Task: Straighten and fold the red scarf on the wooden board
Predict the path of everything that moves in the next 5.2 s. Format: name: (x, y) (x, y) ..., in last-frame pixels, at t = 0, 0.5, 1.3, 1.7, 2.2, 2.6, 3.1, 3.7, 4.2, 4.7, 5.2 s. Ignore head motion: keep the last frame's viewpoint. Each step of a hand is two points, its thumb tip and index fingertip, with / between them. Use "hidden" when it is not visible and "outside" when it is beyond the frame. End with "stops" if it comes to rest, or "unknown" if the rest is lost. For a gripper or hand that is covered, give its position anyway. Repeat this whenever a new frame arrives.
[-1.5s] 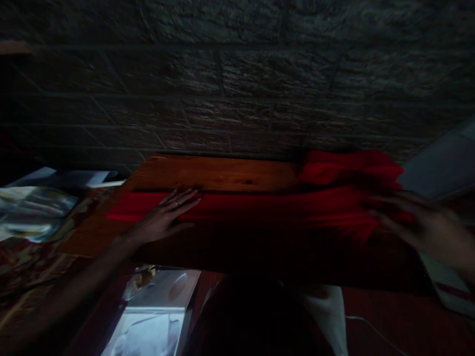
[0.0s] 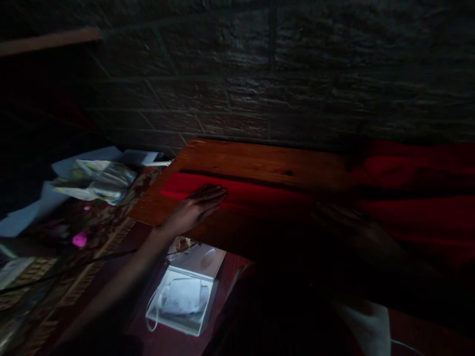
long red fringed scarf: (312, 210) (315, 211) (296, 207) (289, 201) (279, 200) (278, 204) (275, 204) (289, 204) (294, 203) (285, 203) (264, 196)
left hand: (220, 210)/(232, 197) (213, 209)/(227, 200) (207, 213)/(215, 201) (163, 200)/(167, 187) (157, 194)/(160, 187) (156, 193)/(160, 187) (157, 184)/(165, 178) (187, 174)/(180, 159) (222, 194)/(220, 171) (265, 214)/(271, 188) (359, 241)/(371, 211)
right hand: (338, 226)/(314, 214) (266, 215)/(252, 207) (245, 211)/(236, 208) (219, 207)/(217, 209) (218, 213)/(213, 213) (216, 205)/(214, 199) (223, 196)/(232, 188) (229, 191)/(238, 181) (243, 208)/(248, 185) (300, 208)/(304, 184) outside

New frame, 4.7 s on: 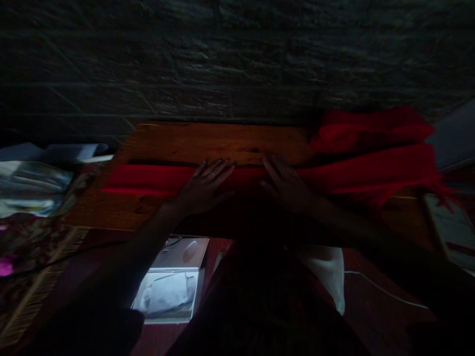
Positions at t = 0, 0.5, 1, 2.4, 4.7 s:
long red fringed scarf: (256, 183) (239, 179) (248, 179) (236, 178) (267, 182)
left hand: (233, 194)/(236, 168) (315, 202)/(323, 175) (314, 187)/(334, 169) (354, 174)/(342, 171) (187, 185)/(205, 167)
right hand: (265, 183)/(267, 159) (435, 185)/(427, 164) (440, 174)/(433, 158) (467, 173)/outside (424, 180)/(428, 148)

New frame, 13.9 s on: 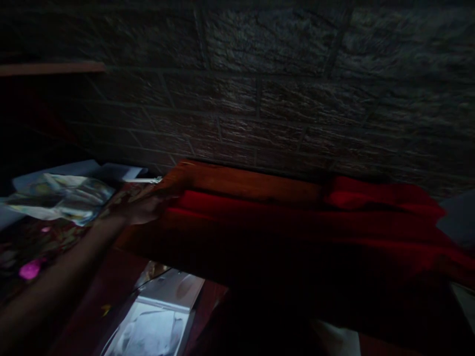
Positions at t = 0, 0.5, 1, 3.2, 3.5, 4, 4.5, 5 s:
long red fringed scarf: (304, 225) (285, 221) (286, 212) (453, 175) (410, 195) (400, 190) (378, 186) (366, 185)
left hand: (171, 211)/(179, 202) (259, 204)/(254, 207) (258, 203)/(256, 198) outside/(474, 149) (392, 154)/(375, 170) (361, 192)/(374, 162) (337, 178)/(339, 165) (326, 180)/(328, 170)

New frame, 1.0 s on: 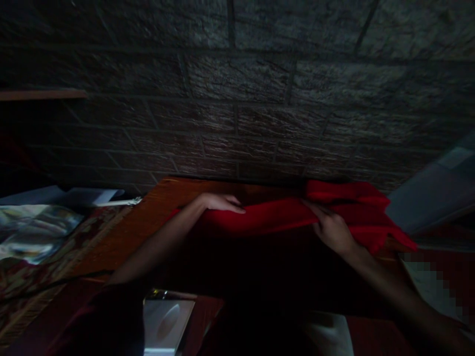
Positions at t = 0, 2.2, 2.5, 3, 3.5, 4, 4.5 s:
long red fringed scarf: (271, 217) (392, 171) (367, 190) (360, 187) (345, 185) (336, 186) (335, 189)
left hand: (244, 209)/(243, 206) (397, 140)/(397, 151) (346, 158)/(339, 172) (330, 191)/(335, 165) (311, 181)/(311, 171) (303, 185)/(303, 176) (303, 188)/(304, 177)
right hand: (318, 221)/(303, 199) outside (462, 198)/(458, 181) (423, 179)/(418, 162) (400, 189)/(398, 174) (388, 191)/(387, 179) (378, 201)/(379, 196)

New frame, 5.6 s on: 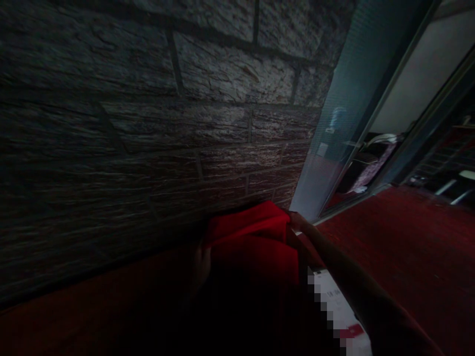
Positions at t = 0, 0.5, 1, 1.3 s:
left hand: (206, 244)/(207, 236) (209, 244)/(211, 234) (214, 244)/(209, 226) (224, 238)/(217, 213)

